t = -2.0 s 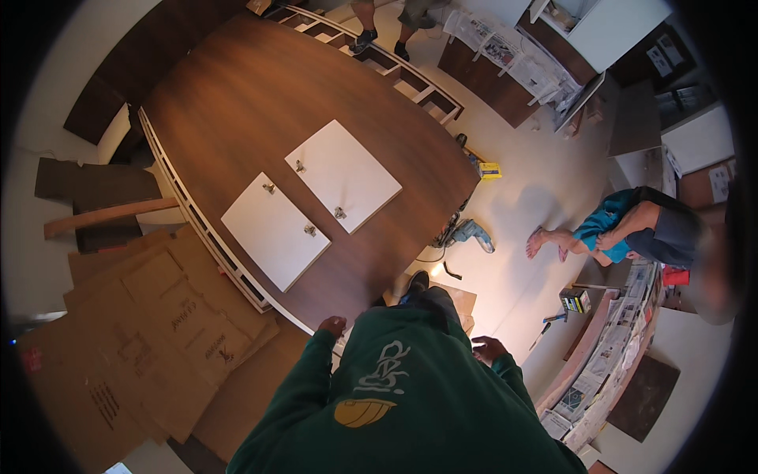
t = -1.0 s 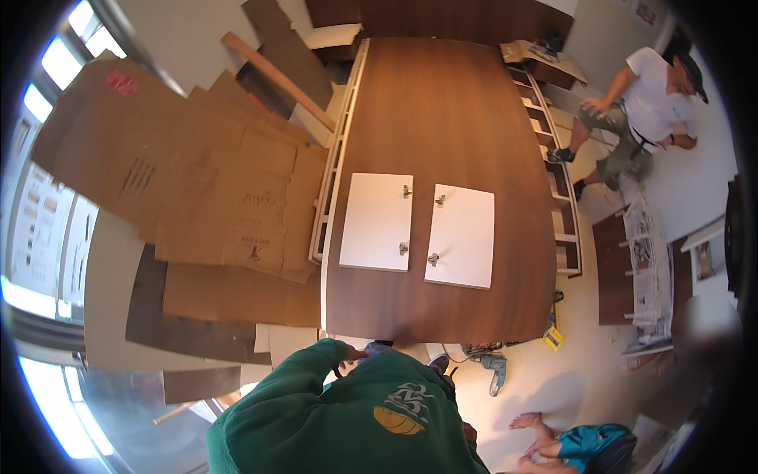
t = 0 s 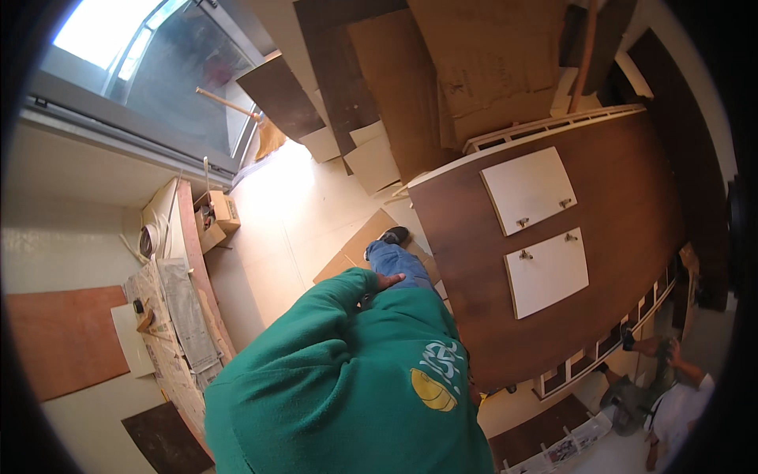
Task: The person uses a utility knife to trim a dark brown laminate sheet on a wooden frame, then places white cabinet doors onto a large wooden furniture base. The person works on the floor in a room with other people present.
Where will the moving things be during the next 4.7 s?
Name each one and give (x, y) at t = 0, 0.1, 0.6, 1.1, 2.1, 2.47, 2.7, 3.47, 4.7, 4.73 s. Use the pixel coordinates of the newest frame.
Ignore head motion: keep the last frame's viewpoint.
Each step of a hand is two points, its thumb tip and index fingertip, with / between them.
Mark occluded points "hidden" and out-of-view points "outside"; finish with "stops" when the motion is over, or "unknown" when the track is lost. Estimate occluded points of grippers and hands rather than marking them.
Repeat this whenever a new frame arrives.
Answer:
left hand: (402, 274)/(387, 287) (396, 269)/(382, 285) (390, 242)/(376, 252) (375, 228)/(365, 231) (332, 193)/(328, 194) (293, 176)/(294, 179) (288, 175)/(290, 175) (287, 170)/(290, 168) (333, 195)/(335, 192) (333, 194)/(333, 193)
right hand: (463, 382)/(459, 382) (461, 373)/(458, 375) (487, 306)/(485, 307) (449, 314)/(447, 313) (454, 273)/(450, 275) (379, 173)/(383, 180) (363, 189)/(369, 196) (349, 188)/(354, 196) (331, 343)/(323, 337) (323, 342)/(316, 336)

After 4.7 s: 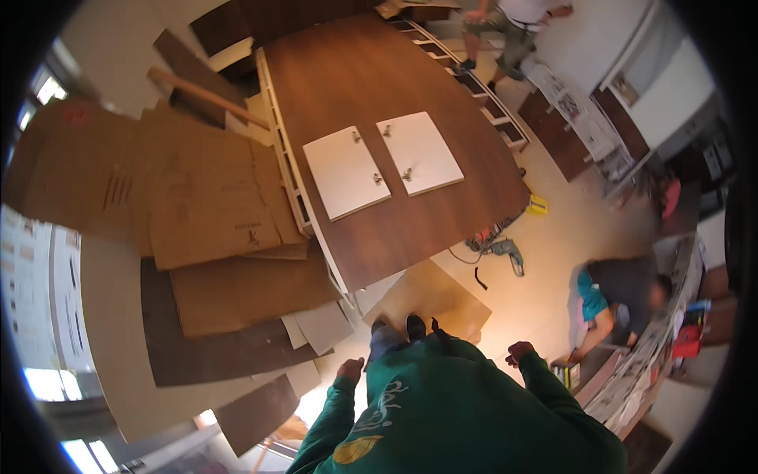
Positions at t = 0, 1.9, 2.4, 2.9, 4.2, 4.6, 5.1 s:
left hand: (364, 363)/(361, 364) (489, 280)/(479, 274) (577, 149)/(570, 149) (561, 209)/(557, 211) (589, 214)/(588, 220) (565, 149)/(562, 157) (561, 125)/(559, 133)
right hand: (510, 351)/(505, 359) (572, 329)/(573, 328) (622, 240)/(619, 243) (616, 214)/(613, 218) (601, 154)/(602, 156) (581, 123)/(581, 127) (549, 101)/(549, 103)

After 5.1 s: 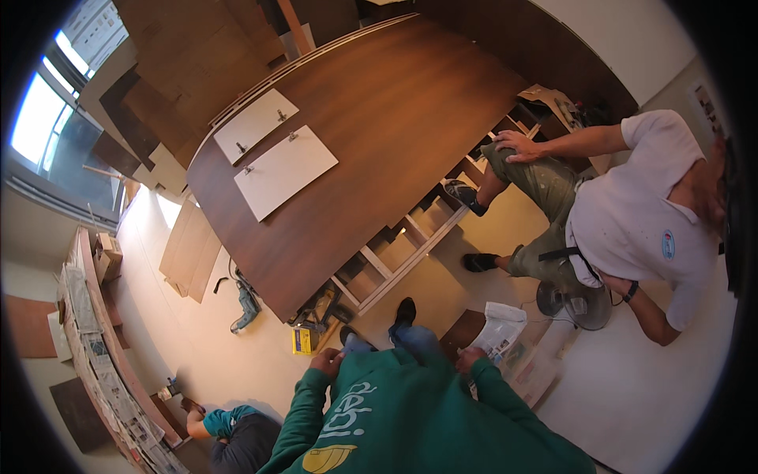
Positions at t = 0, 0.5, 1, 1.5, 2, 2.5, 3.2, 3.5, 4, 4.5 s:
dark brown laminate sheet: (391, 113) (391, 113) (391, 113) (391, 113) (395, 131) (391, 131) (388, 130) (391, 134) stops
left hand: (343, 354)/(337, 353) (354, 366)/(351, 375) (346, 256)/(341, 259) (359, 211)/(353, 214) (396, 219)/(389, 216) (395, 216)/(386, 215) (390, 205)/(381, 205) (384, 204)/(375, 204) (390, 205)/(381, 203) (384, 203)/(375, 201)
right hand: (457, 354)/(456, 356) (449, 303)/(448, 306) (443, 258)/(444, 263) (407, 259)/(408, 262) (398, 221)/(398, 233) (400, 226)/(403, 231) (408, 234)/(416, 242) (417, 237)/(424, 246) (395, 247)/(398, 257) (374, 253)/(378, 256)

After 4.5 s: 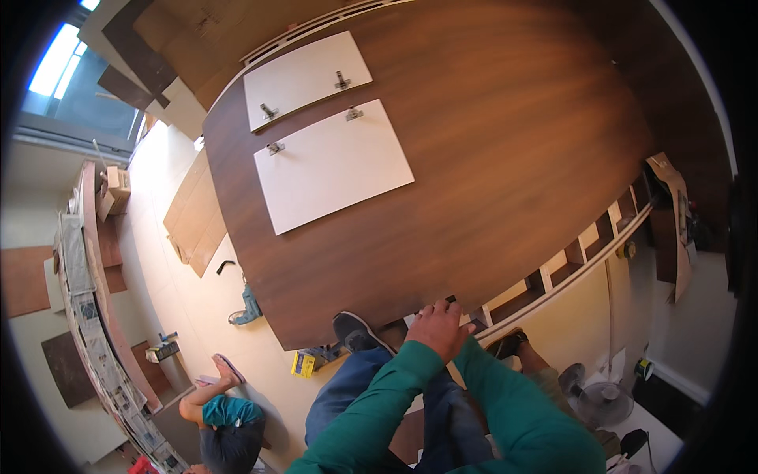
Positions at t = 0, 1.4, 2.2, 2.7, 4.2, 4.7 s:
white cabinet door with hinges: (333, 166) (333, 166) (333, 166) (336, 165) (391, 177) (472, 325)
left hand: (466, 325)/(453, 307) (307, 330)/(299, 326) (282, 221)/(261, 233) (289, 217)/(276, 223) (326, 217)/(329, 213) (320, 384)/(321, 334)
right hand: (419, 319)/(421, 318) (442, 399)/(445, 393) (433, 406)/(438, 402) (433, 399)/(439, 395) (430, 400)/(437, 395) (467, 404)/(466, 404)

